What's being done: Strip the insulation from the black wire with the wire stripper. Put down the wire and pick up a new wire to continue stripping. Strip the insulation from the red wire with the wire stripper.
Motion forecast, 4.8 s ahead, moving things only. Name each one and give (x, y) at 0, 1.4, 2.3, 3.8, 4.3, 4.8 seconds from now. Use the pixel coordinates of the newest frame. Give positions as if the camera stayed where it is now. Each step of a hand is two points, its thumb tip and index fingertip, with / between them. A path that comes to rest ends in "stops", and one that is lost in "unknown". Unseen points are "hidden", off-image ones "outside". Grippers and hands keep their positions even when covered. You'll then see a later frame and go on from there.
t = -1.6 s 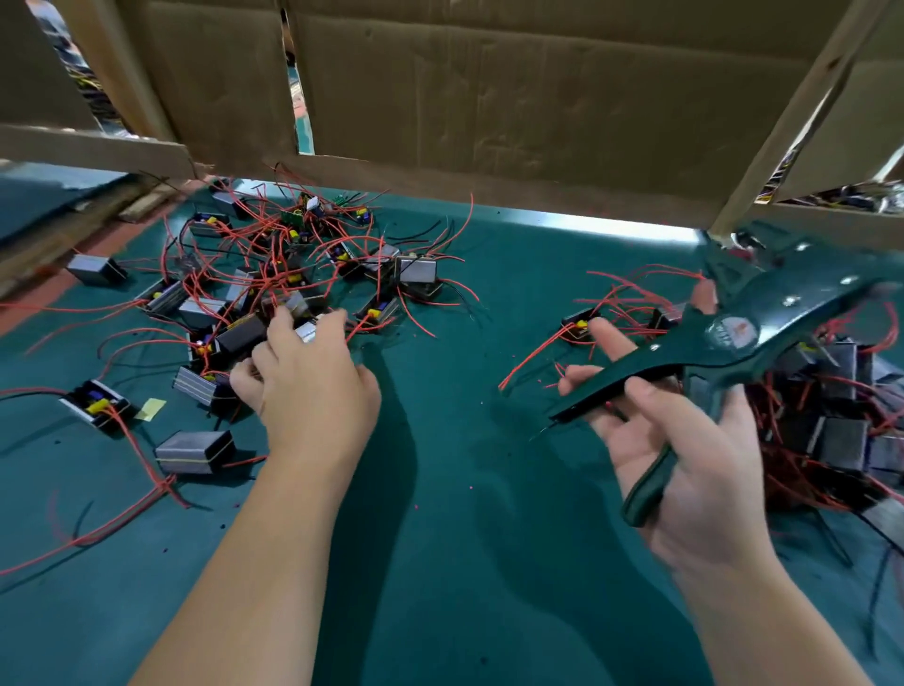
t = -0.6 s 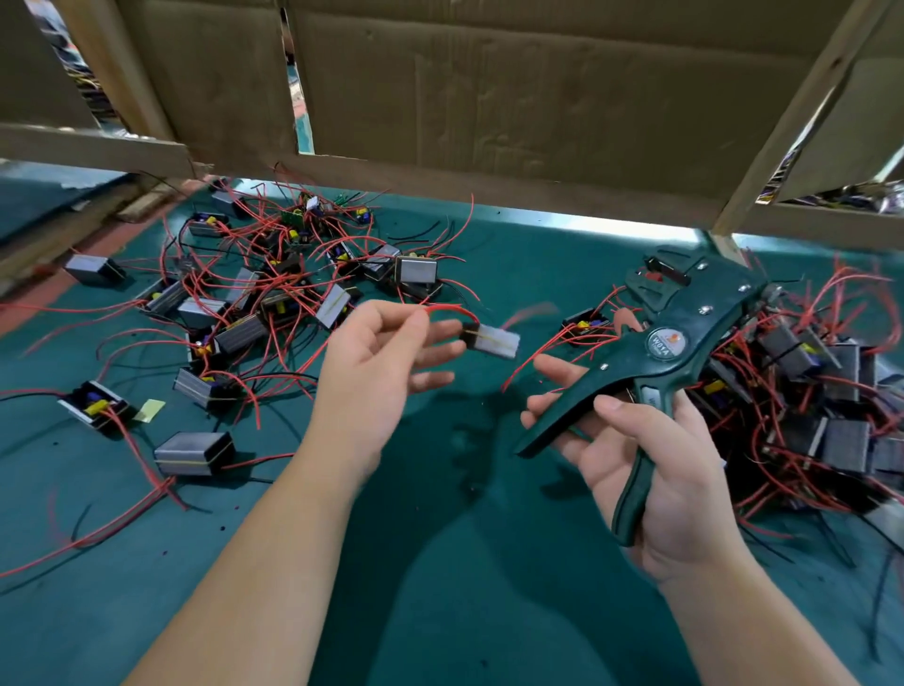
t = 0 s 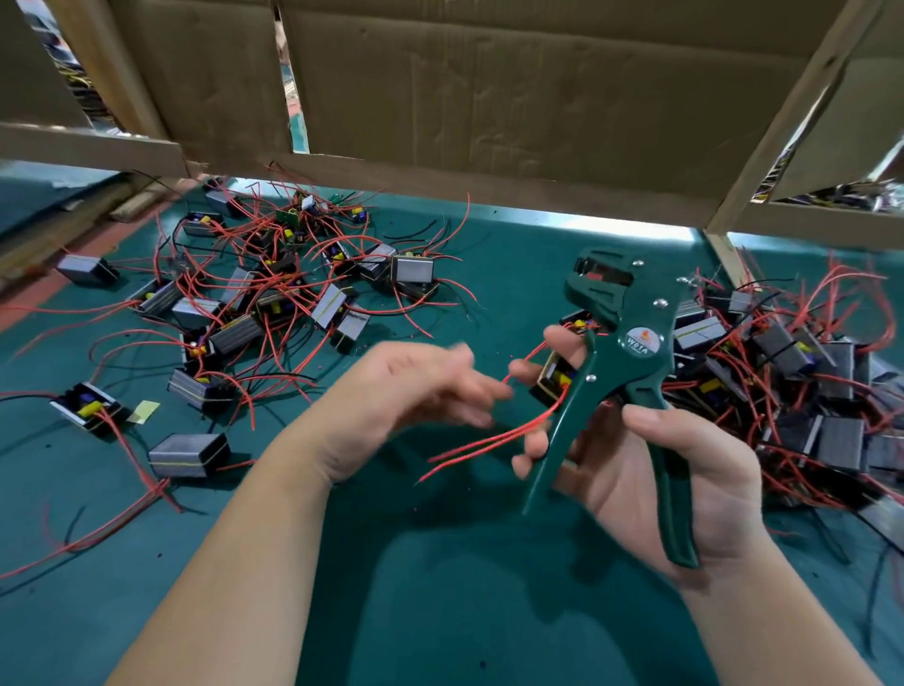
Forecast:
green wire stripper: (634, 355) (554, 404) (561, 412) (563, 396) (561, 407) (559, 418)
small metal module with red and black wires: (555, 382) (411, 391) (409, 404) hidden hidden hidden
left hand: (480, 355)/(496, 389) (453, 318)/(461, 319) (460, 336)/(462, 355) (446, 317)/(476, 326) (453, 315)/(462, 343) (448, 315)/(459, 338)
right hand: (629, 421)/(533, 337) (537, 473)/(474, 438) (539, 477)/(488, 456) (569, 428)/(481, 424) unknown

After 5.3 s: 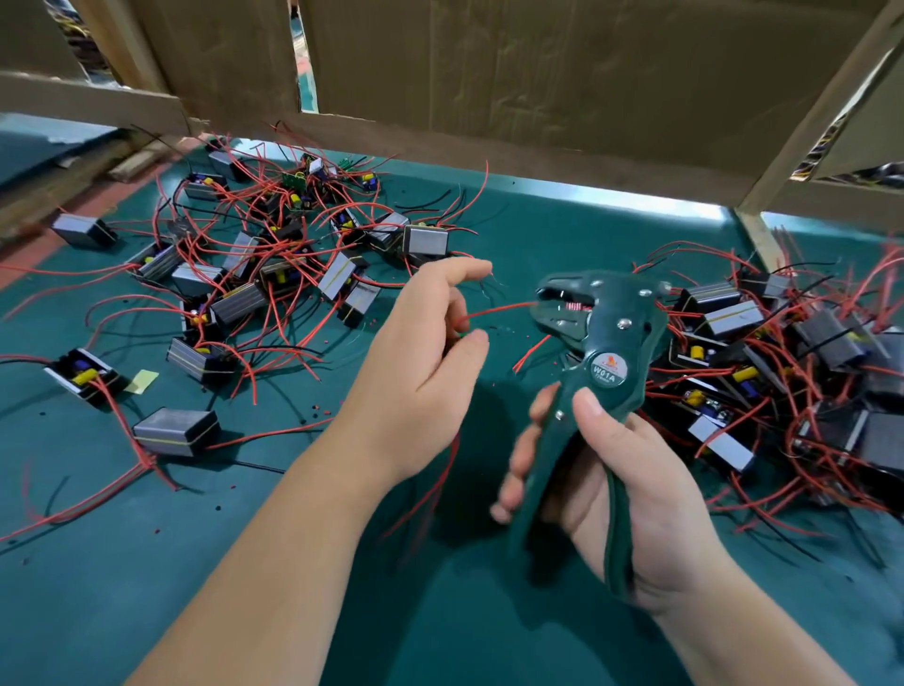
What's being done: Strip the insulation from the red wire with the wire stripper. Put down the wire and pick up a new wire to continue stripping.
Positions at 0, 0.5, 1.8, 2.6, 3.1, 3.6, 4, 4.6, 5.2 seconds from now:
green wire stripper: (605, 382) (591, 378) (617, 365) (627, 359) (617, 362) (566, 377) (628, 368) (614, 367) (594, 396)
small metal module with red and black wires: (336, 276) (336, 276) (305, 201) (534, 390) (517, 385) (483, 404) (470, 364) (465, 405) (444, 395)
left hand: (473, 330)/(496, 272) (409, 257)/(462, 248) (325, 265)/(282, 193) (526, 353)/(572, 352) (506, 311)/(516, 290) (471, 300)/(471, 314) (520, 357)/(507, 363) (489, 305)/(501, 313) (484, 310)/(489, 316)
right hand: (561, 402)/(525, 420) (547, 437)/(518, 384) (567, 429)/(534, 354) (625, 396)/(522, 337) (610, 422)/(513, 348) (541, 461)/(475, 378) (584, 426)/(511, 350) (590, 438)/(508, 368) (561, 452)/(497, 439)

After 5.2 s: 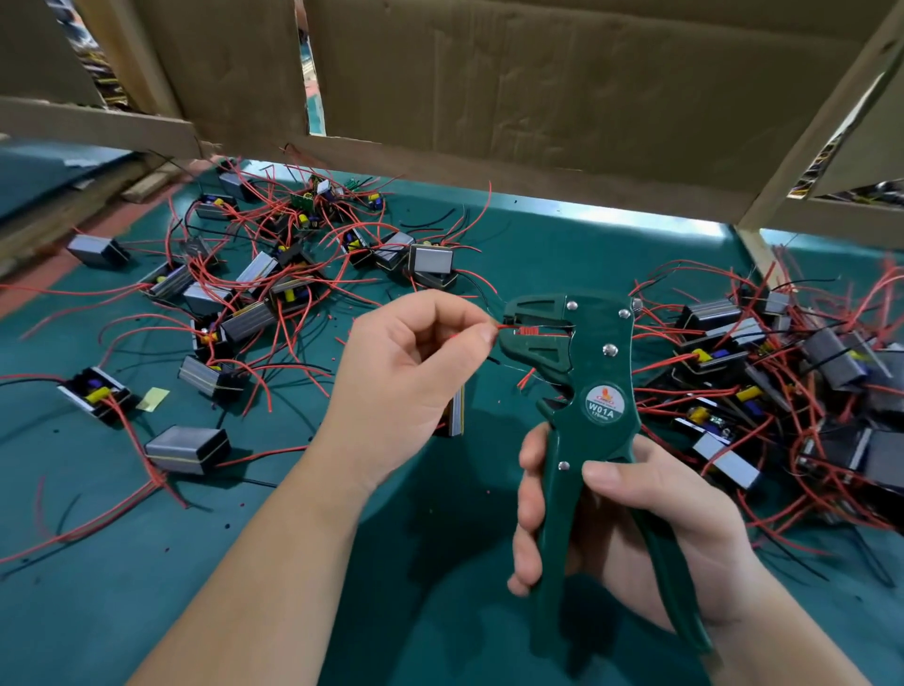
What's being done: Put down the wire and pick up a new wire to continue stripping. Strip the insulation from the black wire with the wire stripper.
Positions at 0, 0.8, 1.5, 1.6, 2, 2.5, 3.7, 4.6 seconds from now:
green wire stripper: (600, 416) (618, 419) (614, 403) (625, 390) (575, 419) (585, 425) (561, 418) (554, 405)
small metal module with red and black wires: (452, 413) (470, 415) (443, 423) (440, 423) (442, 409) (439, 411) (466, 409) (485, 386)
left hand: (491, 329)/(496, 336) (504, 327)/(510, 334) (482, 336)/(479, 359) (477, 329)/(485, 347) (476, 330)/(496, 321) (481, 328)/(486, 303) (394, 268)/(445, 276) (444, 325)/(446, 377)
right hand: (569, 472)/(506, 457) (587, 440)/(519, 458) (606, 417)/(521, 426) (620, 415)/(531, 412) (564, 469)/(487, 454) (561, 443)/(497, 461) (571, 441)/(474, 446) (524, 445)/(490, 422)

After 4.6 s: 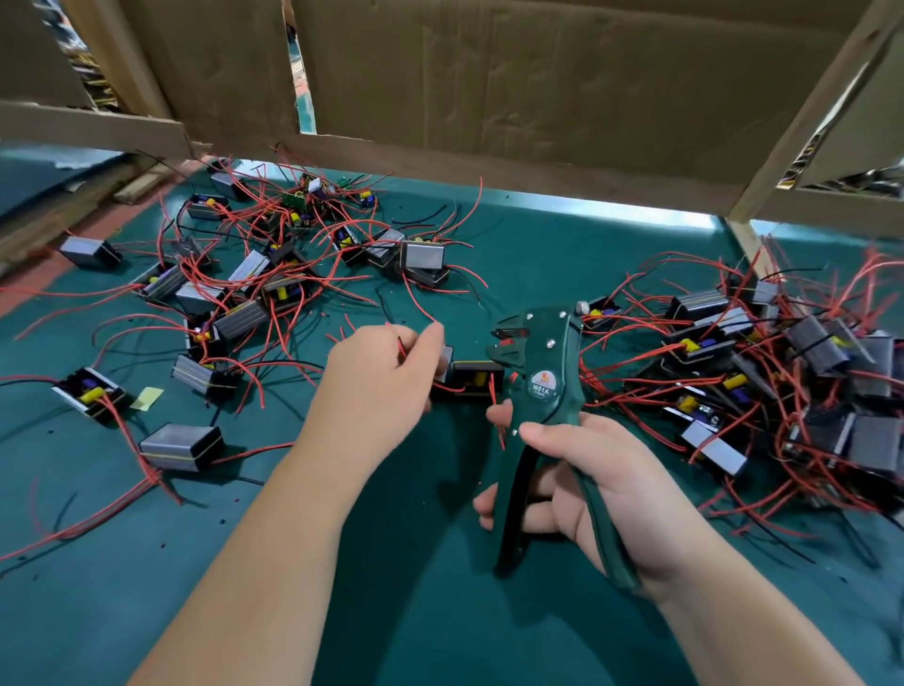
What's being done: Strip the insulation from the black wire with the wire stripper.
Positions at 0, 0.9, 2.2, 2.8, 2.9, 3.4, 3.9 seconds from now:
green wire stripper: (542, 396) (757, 328) (645, 359) (537, 403) (526, 412) (586, 388) (593, 403)
small metal module with red and black wires: (475, 379) (691, 307) hidden hidden hidden hidden hidden
small metal module with red and black wires: (444, 365) (436, 364) (477, 413) (428, 424) (416, 430) (404, 412) (407, 403)
left hand: (434, 320)/(438, 371) (463, 375)/(419, 341) (502, 335)/(516, 346) (470, 306)/(500, 296) (472, 288)/(495, 301) (463, 294)/(464, 302) (470, 298)/(475, 314)
right hand: (513, 435)/(481, 415) (668, 372)/(671, 321) (621, 422)/(535, 337) (532, 472)/(455, 433) (520, 479)/(452, 445) (559, 445)/(487, 397) (565, 424)/(506, 439)

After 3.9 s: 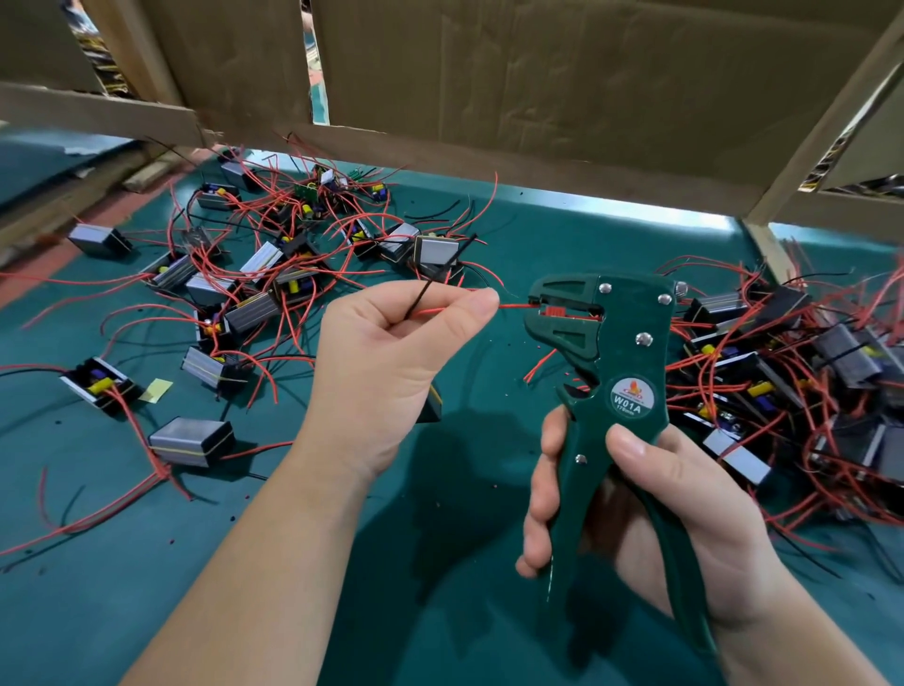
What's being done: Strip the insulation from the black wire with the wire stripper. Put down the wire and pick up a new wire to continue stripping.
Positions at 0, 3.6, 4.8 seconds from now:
green wire stripper: (627, 410) (624, 429) (619, 423)
small metal module with red and black wires: (429, 405) (446, 408) (445, 414)
left hand: (498, 297)/(502, 313) (514, 319)/(512, 325) (530, 313)/(512, 331)
right hand: (599, 432)/(532, 444) (604, 329)/(518, 381) (619, 427)/(533, 469)

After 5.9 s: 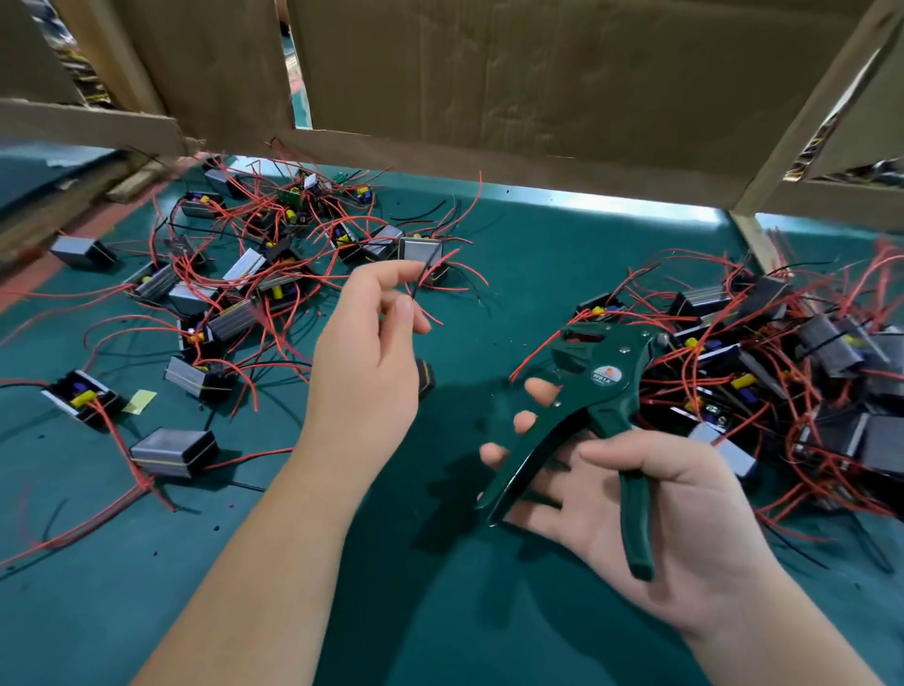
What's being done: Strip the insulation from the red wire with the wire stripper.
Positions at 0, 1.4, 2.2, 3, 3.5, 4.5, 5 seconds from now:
green wire stripper: (603, 388) (570, 397) (574, 344) (644, 385) (729, 356) (658, 368) (635, 377)
small metal module with red and black wires: (232, 321) hidden (319, 186) (387, 282) (456, 285) (420, 317) (419, 331)
small metal module with red and black wires: (278, 290) (278, 290) (370, 329) (581, 370) stops
left hand: (399, 293)/(427, 271) (339, 351)/(299, 316) (307, 253)/(291, 232) (472, 304)/(456, 312) (449, 305)/(462, 354) (409, 277)/(400, 254) (426, 264)/(438, 260)
right hand: (599, 484)/(519, 375) (564, 466)/(502, 460) (588, 459)/(511, 353) (600, 486)/(524, 392) (647, 413)/(591, 328) (593, 442)/(542, 375) (574, 454)/(527, 393)

